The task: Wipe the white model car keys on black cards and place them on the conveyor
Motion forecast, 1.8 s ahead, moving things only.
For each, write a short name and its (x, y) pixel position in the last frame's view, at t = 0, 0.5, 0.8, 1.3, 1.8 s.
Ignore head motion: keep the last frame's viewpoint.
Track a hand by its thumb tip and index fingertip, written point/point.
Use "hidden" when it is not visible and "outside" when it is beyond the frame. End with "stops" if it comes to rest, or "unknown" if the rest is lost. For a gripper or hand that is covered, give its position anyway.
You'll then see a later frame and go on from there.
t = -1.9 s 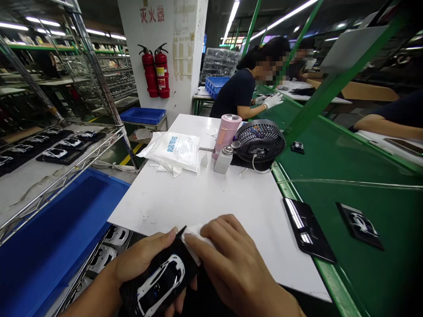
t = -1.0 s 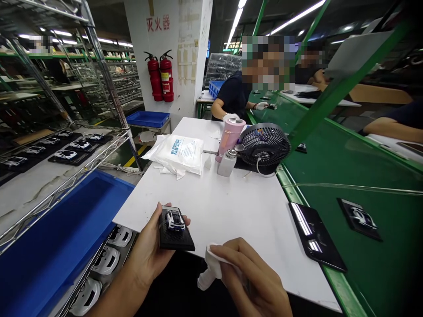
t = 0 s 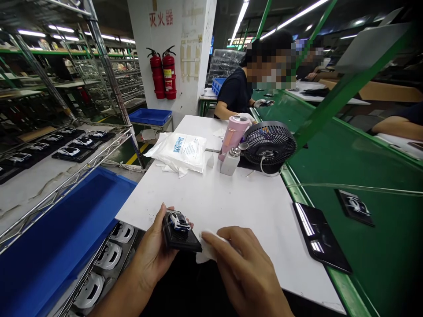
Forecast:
white model car on black card: (180, 230) (176, 228) (176, 231) (180, 237) (182, 243)
white wiping cloth: (208, 248) (207, 286) (197, 293) (196, 295) (198, 302)
left hand: (169, 205)/(174, 208) (165, 203)/(174, 198) (164, 202)/(167, 190) (165, 208)/(171, 191) (169, 212)/(177, 195)
right hand: (218, 247)/(201, 231) (210, 252)/(202, 265) (196, 258)/(188, 266) (193, 265)/(186, 265) (197, 272)/(190, 280)

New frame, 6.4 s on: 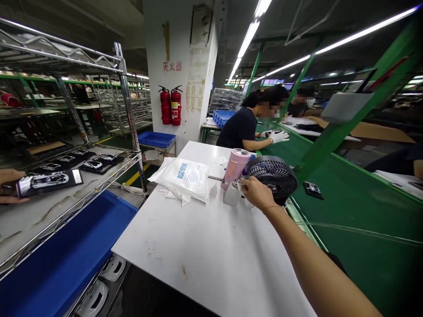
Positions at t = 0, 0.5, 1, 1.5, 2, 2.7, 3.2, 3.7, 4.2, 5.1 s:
white model car on black card: hidden hidden hidden (214, 273) (213, 279) (213, 288) (214, 296) outside outside (188, 301)
white wiping cloth: (241, 186) (257, 200) (238, 270) outside (229, 292) (232, 316) (233, 315) (233, 298) (241, 312) outside
right hand: (241, 186)/(242, 183) (261, 189)/(260, 186) (252, 260)/(243, 244) outside/(249, 293) (239, 302)/(225, 273) outside/(231, 298) outside/(225, 311) (253, 314)/(229, 290) (253, 316)/(226, 303) outside/(252, 308)

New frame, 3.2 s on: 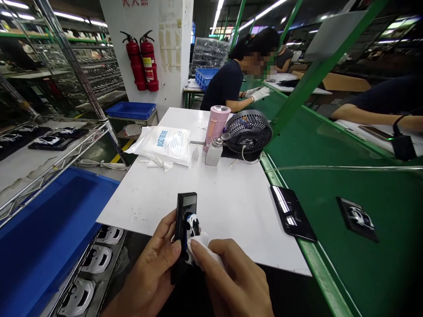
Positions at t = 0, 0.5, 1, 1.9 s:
white model car on black card: (187, 236) (192, 253) (174, 264) (164, 245)
white wiping cloth: (202, 246) (202, 234) (209, 242) (228, 243)
left hand: (178, 238)/(179, 210) (177, 238)/(186, 221) (170, 239)/(190, 233) (155, 227)/(172, 217)
right hand: (210, 263)/(194, 244) (219, 241)/(198, 228) (219, 243)/(197, 238) (236, 246)/(219, 237)

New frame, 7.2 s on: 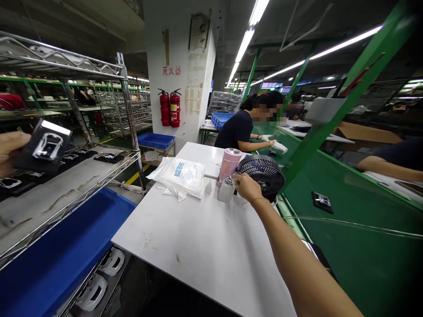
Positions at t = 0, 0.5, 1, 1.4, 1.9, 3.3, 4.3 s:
white model car on black card: hidden (168, 236) (192, 241) (190, 244) (189, 248) (179, 258) (187, 251)
white wiping cloth: (234, 182) (239, 203) (195, 247) (202, 241) (216, 250) (239, 265) (208, 270)
right hand: (233, 182)/(235, 178) (249, 197)/(242, 189) (205, 260)/(193, 234) (213, 254)/(198, 231) (226, 258)/(216, 235) (248, 264)/(231, 249) (219, 281)/(208, 255)

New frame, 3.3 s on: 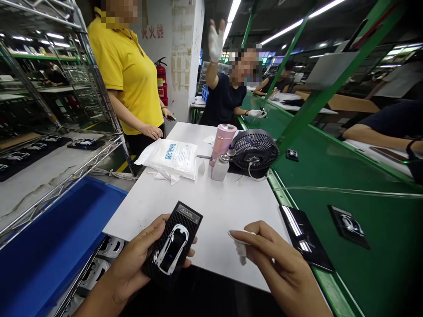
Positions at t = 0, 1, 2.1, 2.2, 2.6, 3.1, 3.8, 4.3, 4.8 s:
white model car on black card: (174, 247) (182, 240) (177, 231) (178, 233) (182, 236) (175, 233) (174, 233) (176, 233) (181, 236)
white wiping cloth: (240, 247) (207, 259) (208, 269) (208, 268) (207, 255) (214, 255) (208, 283) (210, 290) (211, 291)
left hand: (167, 221)/(179, 221) (177, 224)/(180, 209) (169, 218)/(172, 217) (169, 218)/(173, 219) (170, 219)/(172, 213) (166, 217)/(172, 218) (167, 220)/(173, 221) (162, 224)/(158, 208) (169, 227)/(173, 213)
right hand: (249, 245)/(230, 232) (219, 268)/(206, 245) (219, 266)/(209, 247) (220, 267)/(210, 246) (219, 260)/(207, 238) (222, 254)/(214, 235) (216, 263)/(203, 253) (206, 249)/(198, 260) (204, 245)/(201, 260)

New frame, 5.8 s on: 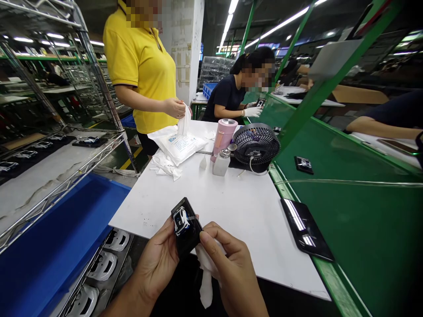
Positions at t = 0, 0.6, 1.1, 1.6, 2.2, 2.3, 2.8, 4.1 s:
white model car on black card: (185, 225) (183, 223) (178, 222) (174, 223) (164, 205) (164, 203) (158, 198) (181, 225)
white wiping cloth: (207, 271) (208, 265) (211, 276) (204, 282) (221, 201) stops
small translucent squeeze bottle: (203, 164) (203, 164) (203, 164) (203, 164) (203, 164) (203, 164) (202, 171) (237, 228)
left hand: (177, 221)/(183, 210) (174, 220)/(174, 207) (173, 218)/(160, 202) (171, 215)/(154, 200) (153, 198)/(148, 187) (153, 197)/(148, 187) (147, 191)/(144, 184) (171, 212)/(168, 200)
right hand: (200, 232)/(200, 249) (206, 226)/(200, 237) (208, 229)/(204, 236) (202, 235)/(192, 245) (207, 166)/(209, 162) (203, 160)/(206, 156) (201, 166)/(201, 163) (244, 219)/(231, 219)

